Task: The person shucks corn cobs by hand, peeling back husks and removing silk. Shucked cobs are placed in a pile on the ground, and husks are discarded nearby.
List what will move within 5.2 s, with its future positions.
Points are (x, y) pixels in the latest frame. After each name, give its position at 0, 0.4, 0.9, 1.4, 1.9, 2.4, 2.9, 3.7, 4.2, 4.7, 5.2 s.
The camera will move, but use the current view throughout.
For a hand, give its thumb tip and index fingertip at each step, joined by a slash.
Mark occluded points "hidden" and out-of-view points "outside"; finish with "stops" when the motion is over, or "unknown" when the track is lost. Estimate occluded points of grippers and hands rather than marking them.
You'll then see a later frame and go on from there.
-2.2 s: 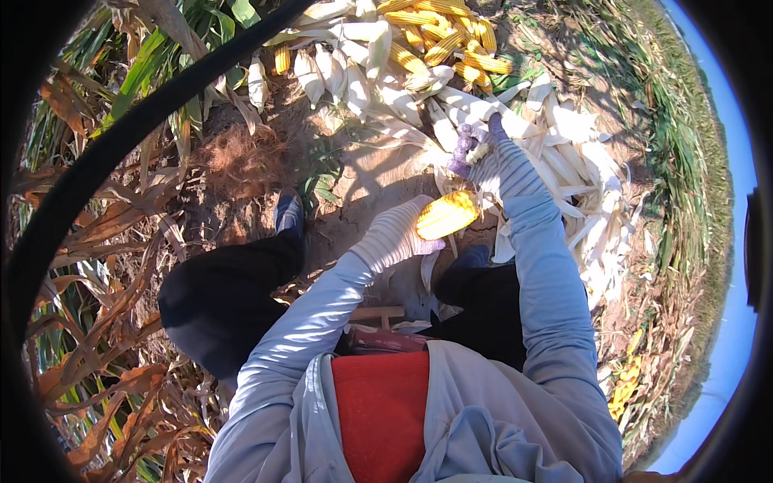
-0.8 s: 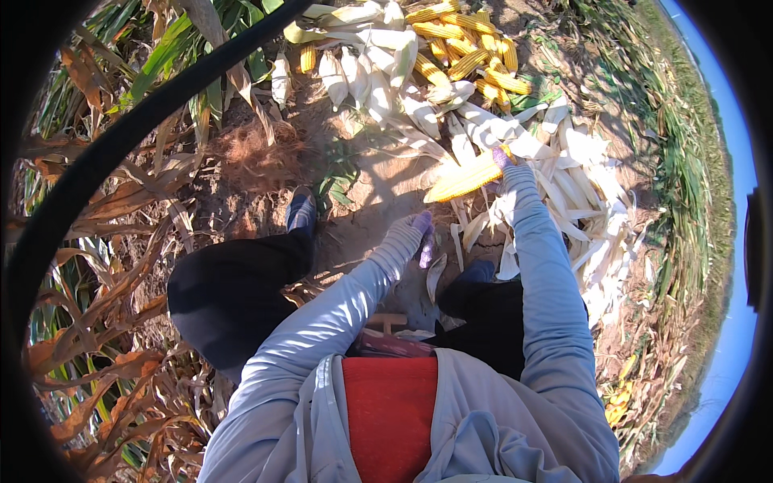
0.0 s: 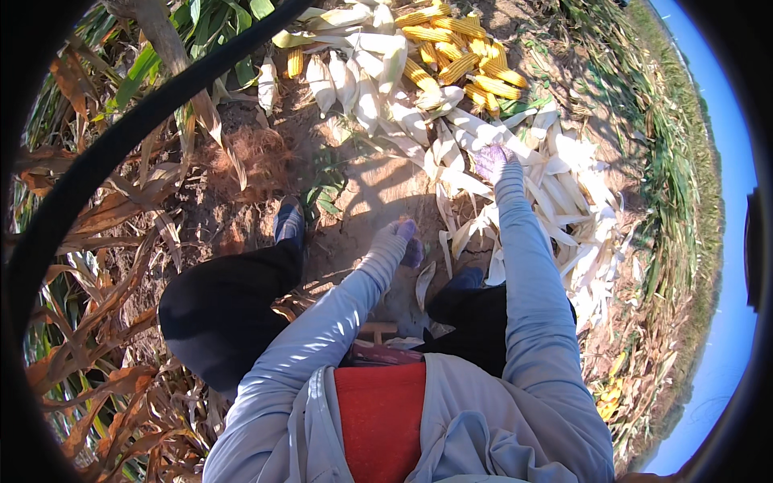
large ear of corn: (448, 146) (448, 146) (448, 146) (448, 146) (446, 142) (463, 163) (479, 191) (471, 211) (476, 203) (469, 206) (461, 227)
bunch of loose corn husks: (440, 171) (445, 167) (465, 135) (517, 130) hidden hidden hidden hidden hidden hidden hidden
left hand: (409, 220)/(413, 229) (404, 224)/(409, 229) (400, 228)/(401, 233) (426, 221)/(417, 215) (419, 227)/(413, 216) (451, 172)/(458, 180) (479, 188)/(487, 177) (463, 191)/(479, 200) (462, 184)/(486, 190) (482, 183)/(481, 166) (427, 146)/(434, 147)
right hand: (497, 146)/(491, 142) (463, 176)/(462, 172) (460, 135)/(457, 134) (535, 149)/(528, 149) (441, 163)/(448, 157) (480, 195)/(467, 195) (492, 185)/(494, 180) (501, 185)/(503, 186) (485, 193)/(494, 195) (477, 217)/(472, 197) (484, 222)/(486, 217)

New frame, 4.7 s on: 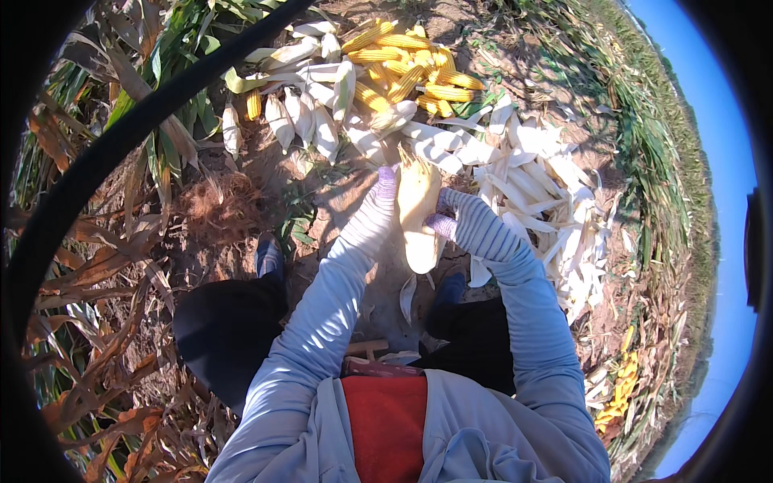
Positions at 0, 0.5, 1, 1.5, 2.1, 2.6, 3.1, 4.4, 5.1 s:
large ear of corn: (418, 213) (407, 235) (403, 217) (351, 188) (376, 189) (380, 175) (387, 192) (365, 184) (380, 179)
narrow corn husk leaf: hidden hidden hidden hidden (391, 165) (439, 134) (452, 121) hidden hidden
long corn husk leaf: hidden hidden (484, 182) (452, 226) (445, 302) (420, 290) (400, 285) (377, 258) (344, 210)
left hand: (433, 189)/(430, 173) (377, 164)/(385, 164) (347, 188)/(361, 190) (295, 157)/(298, 157) (328, 136)/(347, 134) (385, 165)/(397, 164) (378, 166)/(407, 165) (361, 154)/(368, 156) (393, 168)/(408, 174)
right hand: (430, 221)/(422, 204) (433, 225)/(436, 220) (507, 174)/(501, 167) (546, 154)/(534, 153) (411, 202)/(402, 201) (451, 171)/(443, 168) (449, 171)/(435, 173) (468, 186)/(471, 154) (433, 202)/(427, 190)

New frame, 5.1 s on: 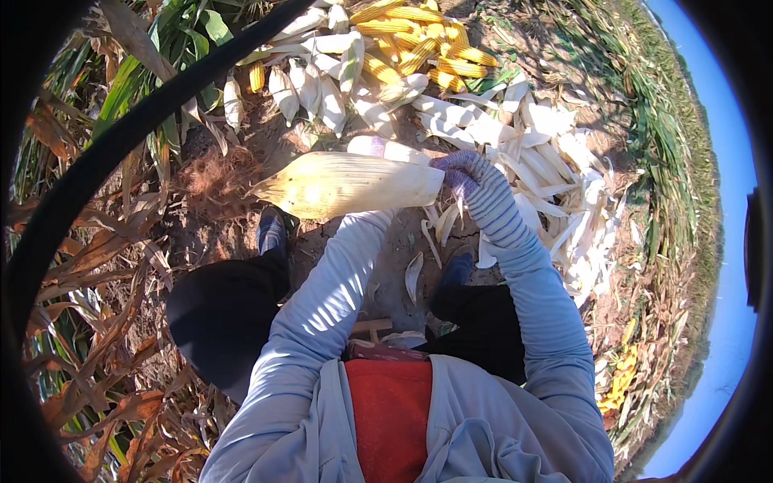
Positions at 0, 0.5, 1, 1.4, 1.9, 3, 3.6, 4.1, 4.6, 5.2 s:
large ear of corn: (393, 153) (401, 172) (402, 164) (416, 158) (398, 171) (430, 173) (411, 174) (416, 189) (387, 179) (402, 185)
long corn husk leaf: (350, 185) (351, 186) (396, 183) (384, 222) (634, 133) hidden hidden hidden hidden hidden
pale corn husk leaf: hidden hidden hidden hidden hidden hidden (437, 141) (416, 149) (419, 139) (491, 133)
left hand: (403, 141)/(419, 149) (435, 184)/(435, 188) (380, 177)/(369, 171) (415, 159)/(437, 163) (389, 148)/(419, 147) (432, 163)/(436, 166) (408, 152)/(413, 150) (405, 152)/(418, 152) (390, 142)/(410, 154) (376, 147)/(424, 161)
right hand: (446, 180)/(440, 166) (406, 243)/(401, 206) (448, 167)/(418, 179) (425, 192)/(403, 209) (627, 153)/(587, 115) (455, 165)/(457, 161) (467, 159)/(471, 157) (439, 175)/(435, 171) (441, 190)/(438, 162) (438, 173)/(421, 200)

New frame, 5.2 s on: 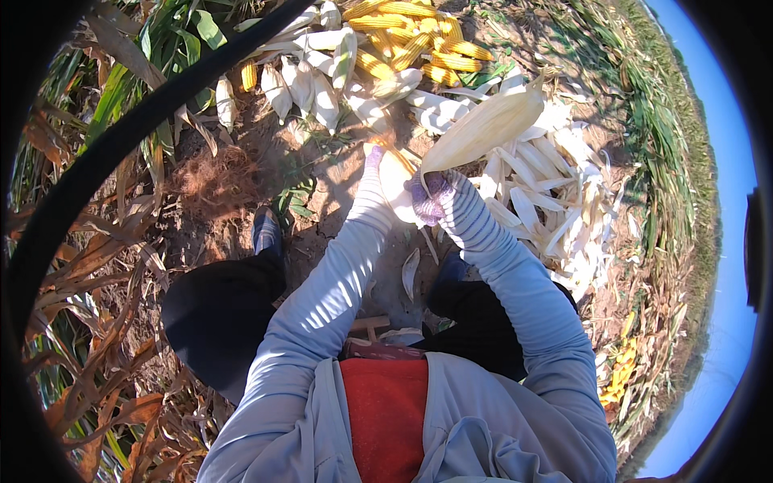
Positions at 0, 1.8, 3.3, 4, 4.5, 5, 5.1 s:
large ear of corn: (396, 181) (417, 166) (402, 175) (403, 190) (414, 169) stops
pale corn husk leaf: hidden hidden (394, 122) (402, 128) (352, 200) hidden hidden
left hand: (369, 143)/(418, 156) (407, 149)/(418, 144) (392, 154)/(410, 156) (410, 157)/(430, 152) (397, 155)/(425, 155) (383, 146)/(417, 141) (390, 146)/(419, 146)
right hand: (432, 168)/(415, 197) (459, 151)/(456, 148) (418, 181)/(410, 173) (438, 176)/(411, 159) (434, 233)/(414, 222) (460, 157)/(442, 152) (433, 165)/(429, 155)

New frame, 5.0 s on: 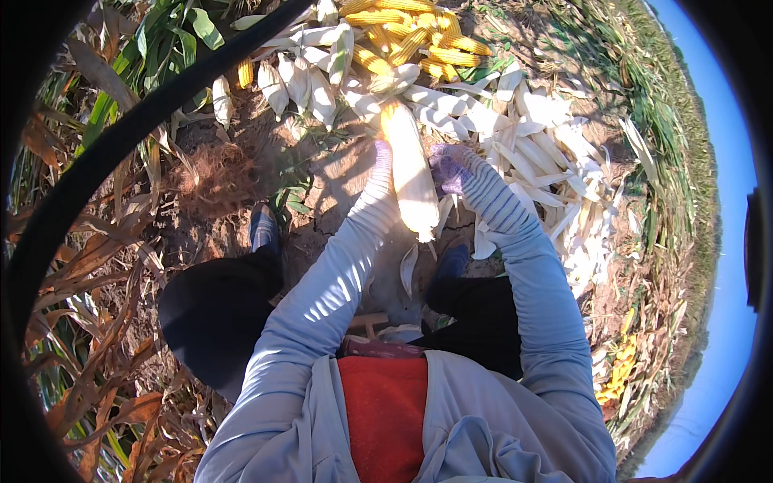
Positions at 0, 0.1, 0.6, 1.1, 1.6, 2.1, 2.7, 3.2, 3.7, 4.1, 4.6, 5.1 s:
large ear of corn: (409, 169) (410, 165) (415, 159) (393, 159) (379, 161) (389, 167) (378, 154) (393, 175) (398, 171) (397, 167) (409, 154) (399, 161)
pale corn husk leaf: hidden hidden (440, 150) (437, 132) (418, 158) (462, 176) (399, 165) (422, 132) (444, 123) (609, 123) hidden hidden
left hand: (380, 142)/(414, 136) (387, 141)/(416, 141) (402, 144)/(424, 138) (367, 149)/(368, 128) (404, 155)/(403, 138) (380, 140)/(403, 142) (385, 145)/(410, 146) (393, 146)/(420, 148) (394, 148)/(433, 154) (387, 139)/(415, 149) (413, 145)/(416, 140) (385, 127)/(393, 126)
right hand: (458, 152)/(440, 147) (430, 160)/(427, 150) (438, 162)/(443, 161) (455, 155)/(456, 153) (458, 158)/(452, 132) (444, 178)/(435, 168) (394, 221)/(387, 186) (415, 190)/(404, 181) (453, 183)/(449, 191) (610, 130)/(566, 98) (412, 183)/(421, 159) (416, 180)/(418, 160)

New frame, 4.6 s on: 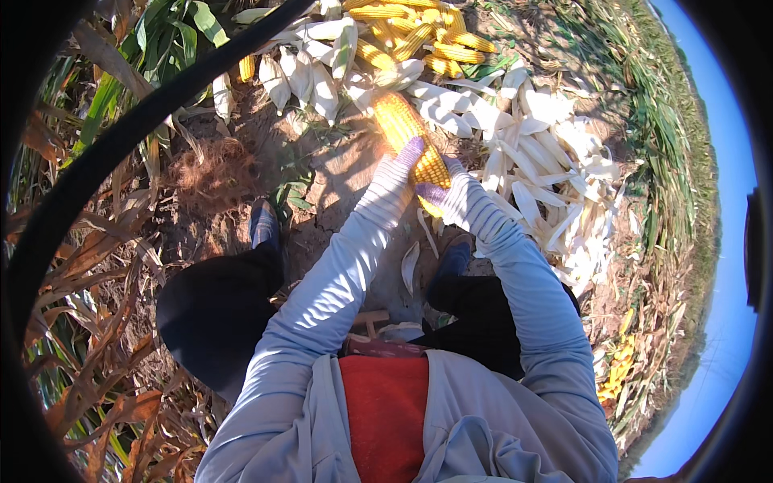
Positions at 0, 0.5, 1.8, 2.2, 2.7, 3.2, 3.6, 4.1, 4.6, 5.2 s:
large ear of corn: (413, 151) (403, 158) (400, 177) (401, 161) (403, 170) (402, 170) (405, 167) (413, 157) (431, 144) (431, 141)
tuft of reddish corn silk: hidden hidden hidden hidden hidden (359, 121) (360, 114) (369, 137) (389, 144) (360, 135)
left hand: (418, 142)/(420, 137) (389, 123)/(397, 122) (333, 108)/(384, 104) (398, 123)/(390, 121) (367, 113)/(395, 113) (385, 118)/(392, 117) (364, 108)/(392, 112) (364, 112)/(383, 114) (385, 125)/(383, 136) (319, 124)/(334, 126)
right hand: (416, 181)/(425, 156) (421, 177)/(422, 158) (419, 190)/(394, 207) (408, 208)/(416, 166) (442, 165)/(396, 188) (411, 180)/(410, 158) (434, 170)/(396, 193) (438, 155)/(406, 185) (476, 138)/(429, 145) (466, 148)/(424, 164)

